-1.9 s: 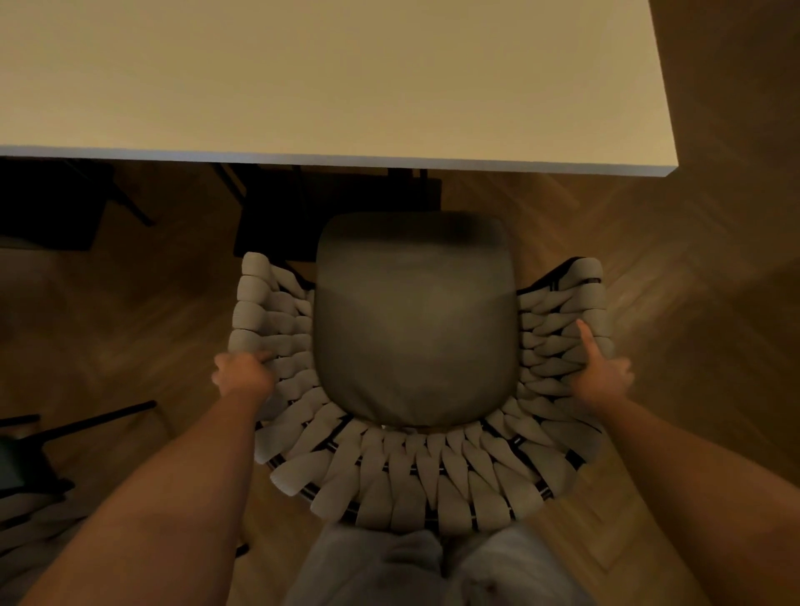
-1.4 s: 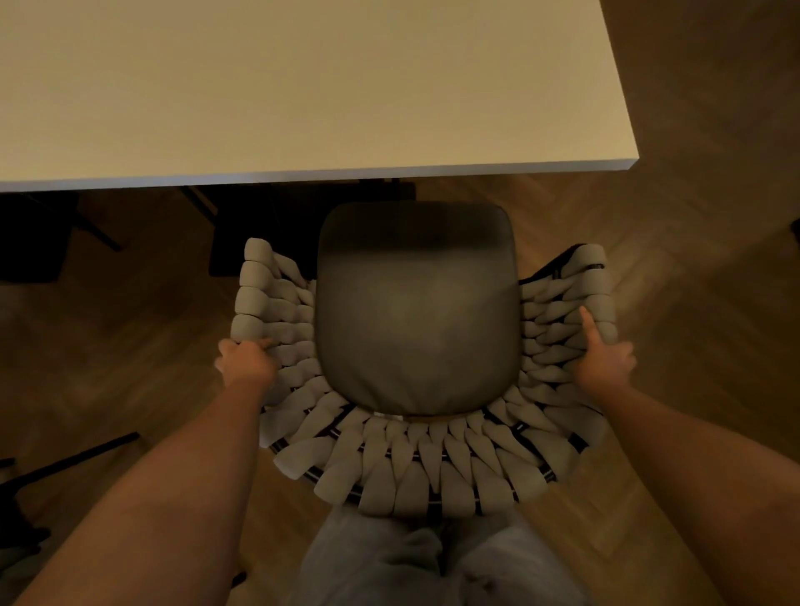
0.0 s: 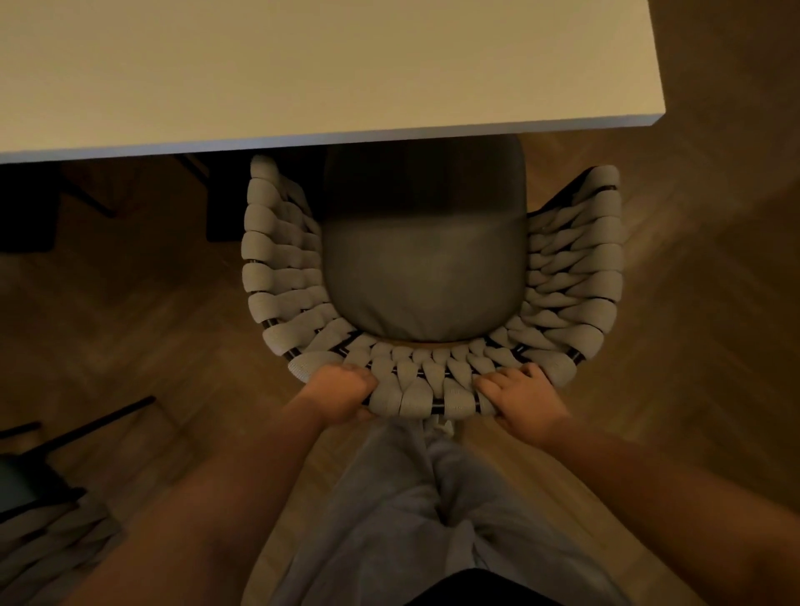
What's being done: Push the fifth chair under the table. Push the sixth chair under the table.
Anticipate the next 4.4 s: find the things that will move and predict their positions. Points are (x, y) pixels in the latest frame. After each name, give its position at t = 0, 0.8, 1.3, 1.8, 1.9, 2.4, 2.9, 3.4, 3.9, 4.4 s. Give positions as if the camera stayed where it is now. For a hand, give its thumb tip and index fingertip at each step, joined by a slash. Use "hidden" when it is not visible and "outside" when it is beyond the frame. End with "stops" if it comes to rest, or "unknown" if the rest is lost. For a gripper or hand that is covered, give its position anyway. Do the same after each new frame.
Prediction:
woven chair with grey seat: (428, 275) (434, 249) (426, 249) (416, 236) stops
woven chair with green seat: (38, 525) (38, 525) (38, 525) (38, 525) (38, 525) (38, 525) (38, 525) (38, 525) (38, 525) outside
left hand: (371, 402)/(373, 381) (409, 369)/(401, 349) (409, 376)/(381, 351) (388, 318)/(362, 281) (371, 330)/(342, 290) (216, 553)/(179, 503) outside outside outside outside
right hand: (508, 433)/(487, 396) (530, 347)/(506, 332) (497, 379)/(472, 337) (466, 321)/(476, 277) (452, 328)/(462, 281) (291, 521)/(280, 447) outside outside outside outside

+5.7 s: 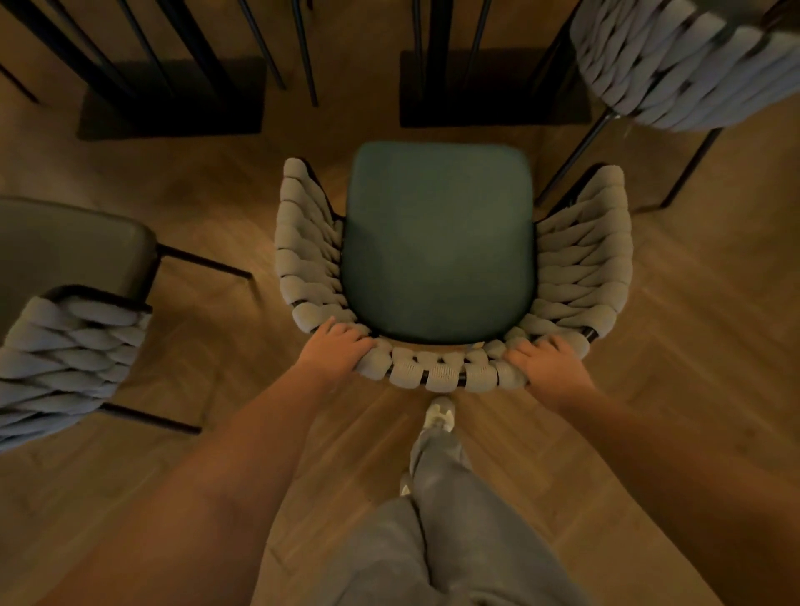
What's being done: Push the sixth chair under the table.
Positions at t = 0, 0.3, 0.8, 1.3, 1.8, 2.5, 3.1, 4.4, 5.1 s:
woven chair with green seat: (442, 269) (440, 249) (446, 189) (461, 146) (466, 137) (464, 148) (464, 143) (466, 129) (462, 104)
left hand: (360, 362)/(378, 339) (357, 318)/(372, 310) (373, 226)/(383, 226) (398, 160)/(408, 161) (408, 145)/(421, 142) (357, 82)/(357, 77) (357, 68)/(356, 55) (466, 98)/(443, 119) (447, 75)/(446, 78)
right hand: (536, 388)/(518, 364) (524, 335)/(514, 329) (530, 237)/(520, 236) (551, 170)/(544, 170) (554, 143)/(546, 145) (627, 79)/(627, 35) (621, 65)/(632, 24) (528, 111)/(524, 118) (534, 77)/(529, 74)

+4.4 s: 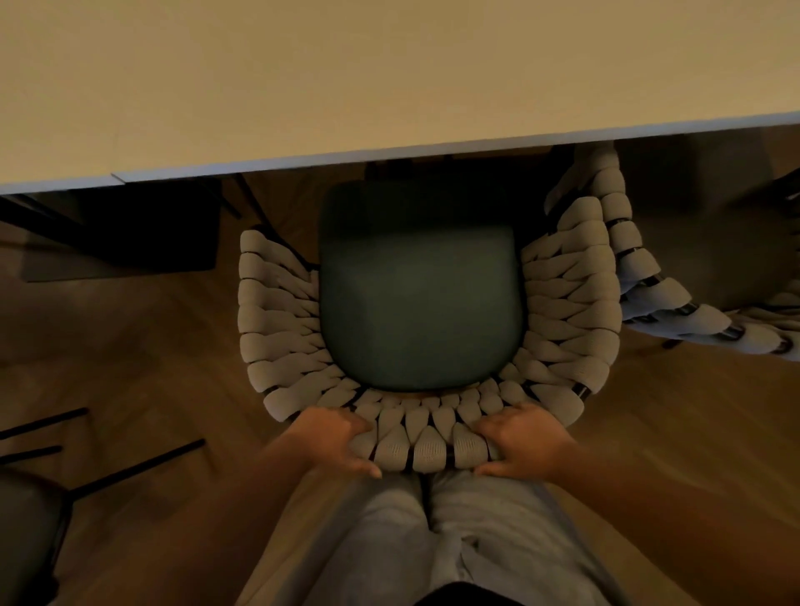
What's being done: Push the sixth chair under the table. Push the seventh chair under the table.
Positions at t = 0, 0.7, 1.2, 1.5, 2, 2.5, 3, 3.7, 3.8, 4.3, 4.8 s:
woven chair with green seat: (425, 322) (421, 281) (420, 265) (415, 266) (419, 270) (409, 268) stops
left hand: (384, 469)/(372, 421) (370, 387)/(374, 370) (373, 359)/(380, 339) (358, 362)/(367, 342) (367, 369)/(356, 336) (318, 301)/(303, 277) (149, 471)/(143, 450) outside outside outside outside
right hand: (470, 471)/(473, 429) (482, 383)/(479, 362) (483, 345)/(477, 326) (472, 353)/(472, 336) (449, 361)/(458, 335) (409, 301)/(416, 257) (260, 411)/(245, 353) outside outside outside outside

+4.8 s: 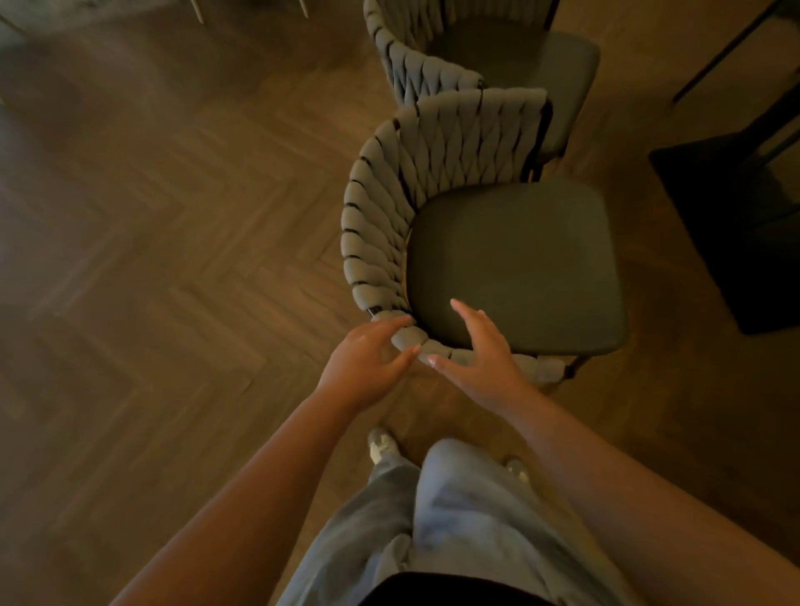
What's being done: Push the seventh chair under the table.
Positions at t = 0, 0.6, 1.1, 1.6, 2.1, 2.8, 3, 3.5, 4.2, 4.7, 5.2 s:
woven chair with olive-grey seat: (481, 250) (481, 250) (481, 250) (478, 254) (503, 266) (584, 289) (611, 296) (705, 331) outside outside outside
left hand: (420, 342)/(412, 308) (355, 216)/(365, 194) (346, 195)/(370, 182) (355, 193)/(382, 201) (387, 205)/(401, 219) (479, 237)/(496, 249) (504, 241)/(525, 255) (605, 285)/(626, 299) (709, 339)/(721, 346) (749, 266)/(735, 266) (767, 210)/(756, 182)
right hand: (429, 350)/(450, 296) (351, 252)/(387, 221) (336, 236)/(386, 229) (343, 264)/(378, 263) (396, 306)/(407, 304) (505, 350)/(514, 346) (539, 357)/(545, 355) (661, 416)/(662, 409) outside outside outside

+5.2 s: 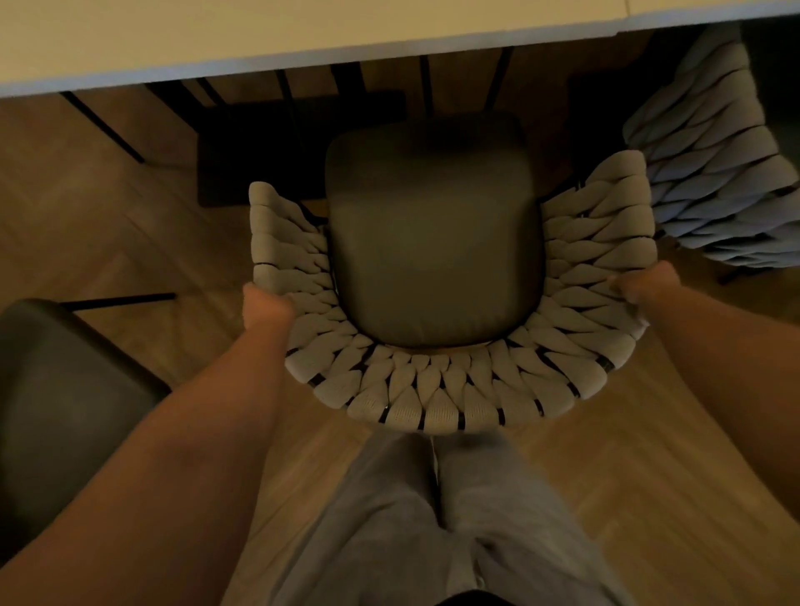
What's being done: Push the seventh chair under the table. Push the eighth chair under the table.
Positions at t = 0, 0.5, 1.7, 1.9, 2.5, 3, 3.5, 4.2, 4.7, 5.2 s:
woven chair with olive-grey seat: (440, 269) (453, 276) (462, 239) (465, 229) (467, 193) (461, 201) (456, 195) stops
left hand: (289, 295)/(253, 285) (284, 280)/(270, 264) (435, 383)/(449, 354) (444, 365)/(457, 339) (472, 300)/(482, 277) (450, 309)/(463, 286) (456, 259)/(445, 244) (178, 405)/(175, 376) outside outside
right hand: (613, 279)/(652, 272) (640, 296)/(647, 281) (566, 379)/(532, 344) (575, 352)/(544, 326) (600, 277)/(569, 252) (574, 291)/(545, 273) (544, 270)/(540, 233) (308, 352)/(295, 295) (38, 592)/(26, 528) outside

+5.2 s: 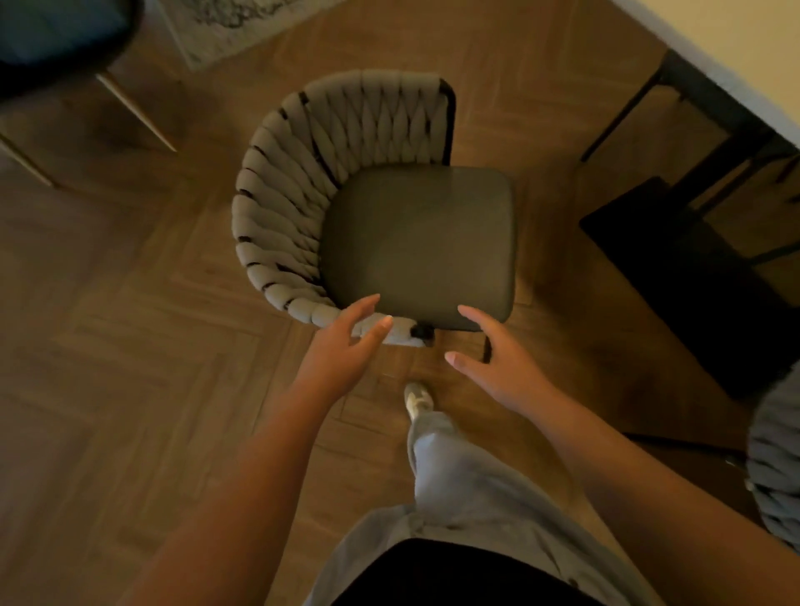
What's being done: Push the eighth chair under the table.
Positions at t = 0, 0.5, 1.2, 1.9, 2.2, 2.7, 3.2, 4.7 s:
woven chair with olive-grey seat: (381, 225) (381, 225) (381, 225) (391, 219) (397, 229) (411, 241) (468, 261) (591, 282)
left hand: (388, 316)/(376, 290) (319, 226)/(314, 211) (217, 192)/(232, 180) (263, 151)/(287, 149) (262, 133)/(289, 149) (289, 149)/(303, 166) (350, 189)/(360, 200) (528, 258)/(506, 258)
right hand: (446, 349)/(458, 303) (353, 263)/(373, 222) (236, 239)/(279, 218) (230, 209)/(279, 211) (249, 219)/(264, 223) (270, 240)/(276, 244) (354, 289)/(366, 288) (601, 347)/(592, 358)

